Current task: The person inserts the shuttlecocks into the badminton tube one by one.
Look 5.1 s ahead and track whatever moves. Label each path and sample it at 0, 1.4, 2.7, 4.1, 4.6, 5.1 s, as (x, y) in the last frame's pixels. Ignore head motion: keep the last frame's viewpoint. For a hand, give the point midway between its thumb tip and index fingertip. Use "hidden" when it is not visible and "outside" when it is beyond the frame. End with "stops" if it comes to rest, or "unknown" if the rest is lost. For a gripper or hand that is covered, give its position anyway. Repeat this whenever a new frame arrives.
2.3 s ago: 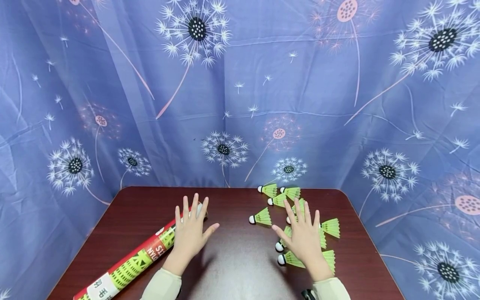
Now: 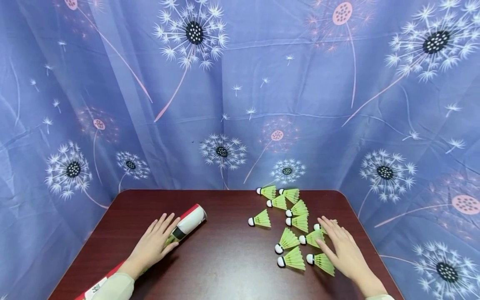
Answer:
red badminton tube: (141, 257) (141, 257) (145, 256) (150, 254) (154, 252) (157, 252)
yellow-green shuttlecock: (327, 225) (327, 229) (330, 222) (305, 203) (292, 200) (279, 201)
left hand: (180, 230) (177, 238) (179, 239) (188, 239) (191, 239) (194, 239)
right hand: (320, 230) (340, 227) (342, 224) (318, 206) (306, 203) (292, 202)

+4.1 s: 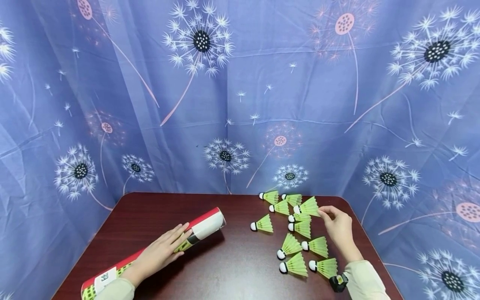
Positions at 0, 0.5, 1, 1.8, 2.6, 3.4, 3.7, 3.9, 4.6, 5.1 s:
red badminton tube: (154, 255) (158, 253) (161, 253) (164, 252) stops
yellow-green shuttlecock: (307, 208) (295, 204) (281, 205) (253, 209) (239, 217) (236, 221) (236, 221) (236, 222) hidden hidden
left hand: (191, 242) (194, 241) (197, 242) (199, 243) stops
right hand: (321, 211) (309, 208) (295, 207) (267, 211) (251, 220) (243, 227) (242, 228) (242, 230) (253, 225) (281, 221)

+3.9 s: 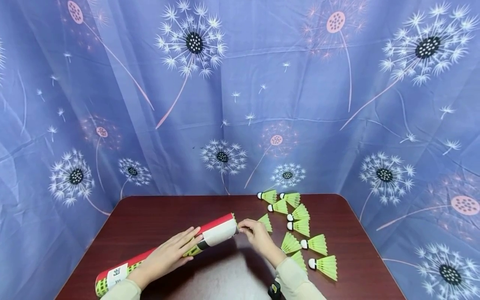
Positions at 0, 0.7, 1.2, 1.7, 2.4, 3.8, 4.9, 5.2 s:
yellow-green shuttlecock: (289, 244) (289, 244) (289, 244) (289, 245) (284, 239) (251, 221) (241, 225) (241, 225)
right hand: (240, 230) (251, 225) (279, 221) (297, 234) (296, 237) (263, 223) (249, 228) (246, 231)

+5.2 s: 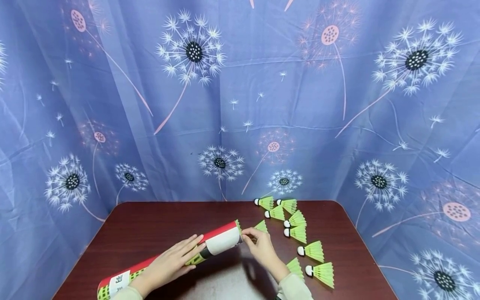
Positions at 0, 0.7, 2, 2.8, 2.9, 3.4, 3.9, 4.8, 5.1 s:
yellow-green shuttlecock: (311, 251) (311, 251) (311, 251) (311, 249) (311, 249) (309, 245) (311, 242) (291, 226) (281, 224)
right hand: (244, 236) (243, 239) (306, 231) (325, 248) (324, 249) (321, 246) (323, 243) (303, 228) (294, 225)

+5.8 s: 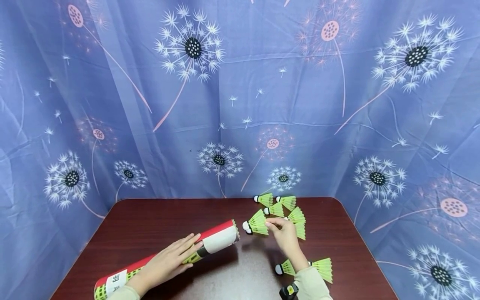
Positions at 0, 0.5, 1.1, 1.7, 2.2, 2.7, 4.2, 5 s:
yellow-green shuttlecock: (256, 223) (246, 223) (241, 226) (241, 230) hidden hidden hidden hidden
right hand: (268, 222) (256, 224) (251, 228) (248, 232) (244, 236) (249, 236) (339, 256) (333, 267)

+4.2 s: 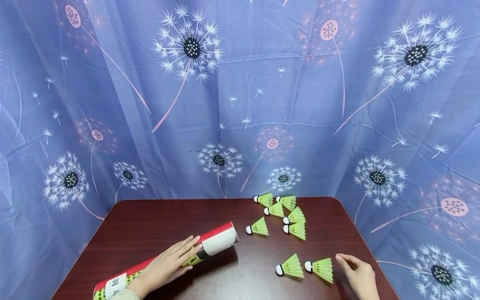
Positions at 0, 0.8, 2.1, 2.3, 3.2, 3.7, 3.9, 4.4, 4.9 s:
yellow-green shuttlecock: (320, 268) (320, 268) (303, 236) (299, 233) (277, 227) (265, 226) (260, 227) (252, 228) (244, 231)
right hand: (339, 256) (333, 267) (316, 239) (312, 237) (289, 229) (277, 228) (274, 229) (263, 231) (252, 234)

